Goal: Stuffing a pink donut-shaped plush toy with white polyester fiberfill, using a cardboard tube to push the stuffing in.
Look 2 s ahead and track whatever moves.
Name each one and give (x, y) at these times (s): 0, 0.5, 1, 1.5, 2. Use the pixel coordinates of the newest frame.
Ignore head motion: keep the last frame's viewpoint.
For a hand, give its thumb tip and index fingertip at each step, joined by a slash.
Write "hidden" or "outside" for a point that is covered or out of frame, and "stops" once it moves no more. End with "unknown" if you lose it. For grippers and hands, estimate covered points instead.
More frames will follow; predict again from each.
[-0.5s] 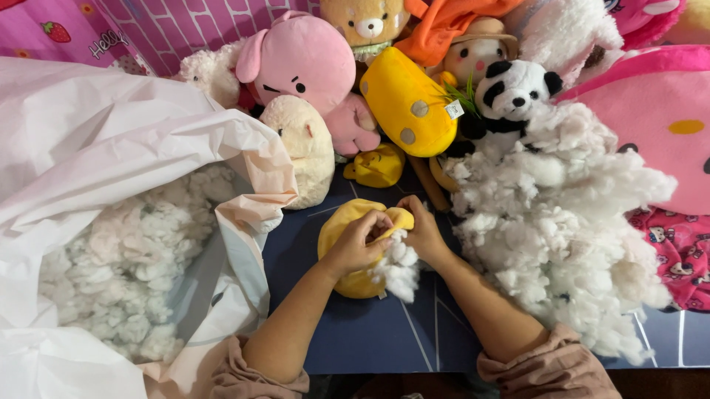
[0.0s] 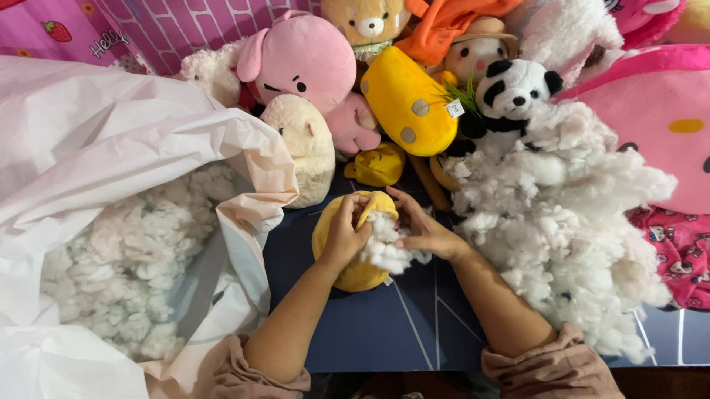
round yellow plush toy with tag: (351, 241) (356, 245) (363, 252) (352, 247) (358, 252)
small clump of white fiberfill: (389, 246) (397, 253) (406, 257) (397, 256) (405, 257)
left hand: (368, 222)/(367, 201) (391, 230)/(387, 221) (403, 250)/(399, 226) (374, 234)/(377, 209) (388, 251)/(398, 214)
right hand: (393, 245)/(388, 187) (379, 242)/(384, 204) (400, 228)/(400, 213) (382, 237)/(383, 212) (394, 231)/(396, 212)

